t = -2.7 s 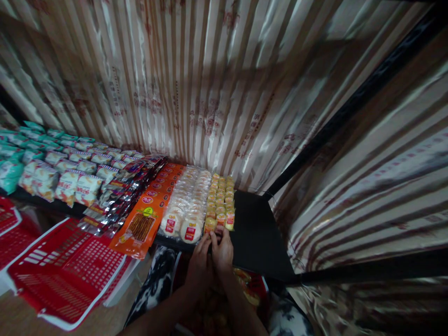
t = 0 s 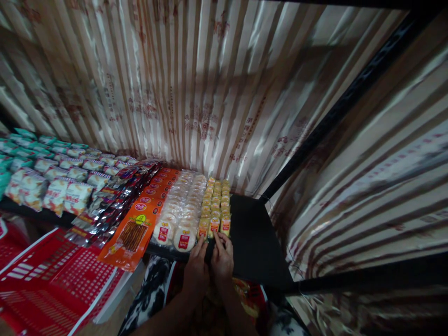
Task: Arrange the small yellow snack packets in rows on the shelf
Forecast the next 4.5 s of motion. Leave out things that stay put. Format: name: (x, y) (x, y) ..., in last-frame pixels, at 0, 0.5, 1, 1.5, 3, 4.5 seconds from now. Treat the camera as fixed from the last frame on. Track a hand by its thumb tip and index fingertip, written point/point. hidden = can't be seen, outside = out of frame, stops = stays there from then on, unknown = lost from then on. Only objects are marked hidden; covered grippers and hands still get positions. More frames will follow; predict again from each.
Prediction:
small yellow snack packet: hidden hidden hidden hidden (217, 290) (259, 241)
left hand: (202, 264)/(208, 243) (202, 267)/(210, 247) (182, 300)/(191, 295) (188, 319)/(191, 309) (208, 292)/(216, 282) (255, 242)/(255, 247)
right hand: (218, 246)/(213, 231) (219, 248)/(213, 232) (220, 253)/(213, 240) (196, 314)/(188, 310) (236, 301)/(226, 278) (262, 250)/(257, 248)

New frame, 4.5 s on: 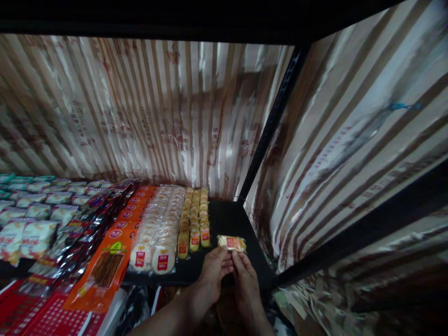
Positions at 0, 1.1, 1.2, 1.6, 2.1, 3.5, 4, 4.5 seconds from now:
small yellow snack packet: (232, 244) (218, 201) (216, 200) (212, 196) stops
left hand: (228, 246)/(230, 251) (221, 228)/(213, 226) (221, 229)/(211, 226) (221, 232)/(212, 230) (224, 232)/(220, 229) (188, 329)/(194, 324) outside (217, 326)/(216, 312)
right hand: (235, 252)/(232, 252) (220, 201)/(222, 201) (218, 200)/(220, 200) (214, 197)/(214, 198) (213, 197)/(216, 197) (214, 308)/(211, 297) (230, 316)/(228, 312) (212, 313)/(217, 305)

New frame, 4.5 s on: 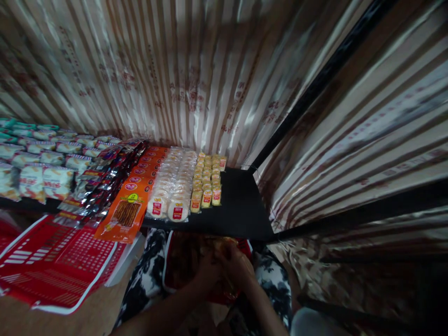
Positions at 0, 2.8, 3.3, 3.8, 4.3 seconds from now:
small yellow snack packet: (223, 246) (223, 168) stops
left hand: (225, 261)/(223, 252) (252, 188)/(248, 187) (218, 264)/(224, 255) (217, 275)/(218, 274) (212, 270)/(214, 267)
right hand: (220, 252)/(224, 248) (239, 179)/(239, 177) (224, 255)/(221, 248) unknown

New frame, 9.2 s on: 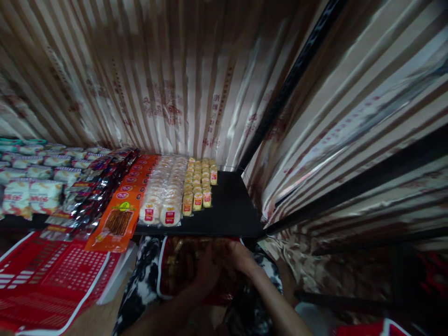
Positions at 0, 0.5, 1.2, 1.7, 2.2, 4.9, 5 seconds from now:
small yellow snack packet: hidden (223, 241) (227, 211) (225, 186) (217, 179) stops
left hand: (220, 258)/(216, 241) (222, 247)/(215, 236) (222, 219)/(221, 211) (229, 201)/(224, 193) (240, 193)/(238, 192) (220, 250)/(221, 247) (217, 258)/(218, 250)
right hand: (225, 252)/(223, 251) (225, 248)/(224, 245) (229, 218)/(226, 216) (226, 191)/(226, 192) (217, 190)/(215, 187) (222, 254)/(216, 249) (221, 254)/(216, 248)

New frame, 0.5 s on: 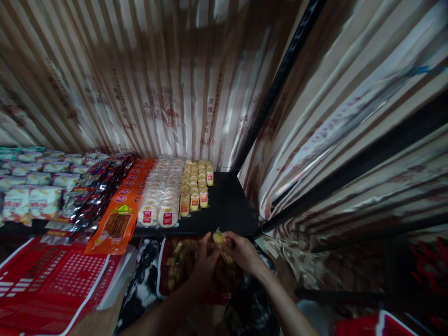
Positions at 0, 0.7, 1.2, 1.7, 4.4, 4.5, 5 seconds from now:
small yellow snack packet: (219, 239) (222, 210) (220, 187) (213, 180) stops
left hand: (218, 246)/(212, 235) (218, 219)/(217, 211) (224, 201)/(220, 193) (235, 193)/(233, 192) (217, 249)/(219, 246) (214, 257)/(216, 249) (219, 239)/(221, 221)
right hand: (221, 246)/(221, 244) (224, 217)/(221, 216) (222, 191)/(222, 192) (214, 191)/(211, 188) (220, 254)/(214, 249) (219, 254)/(214, 248) (225, 226)/(223, 218)

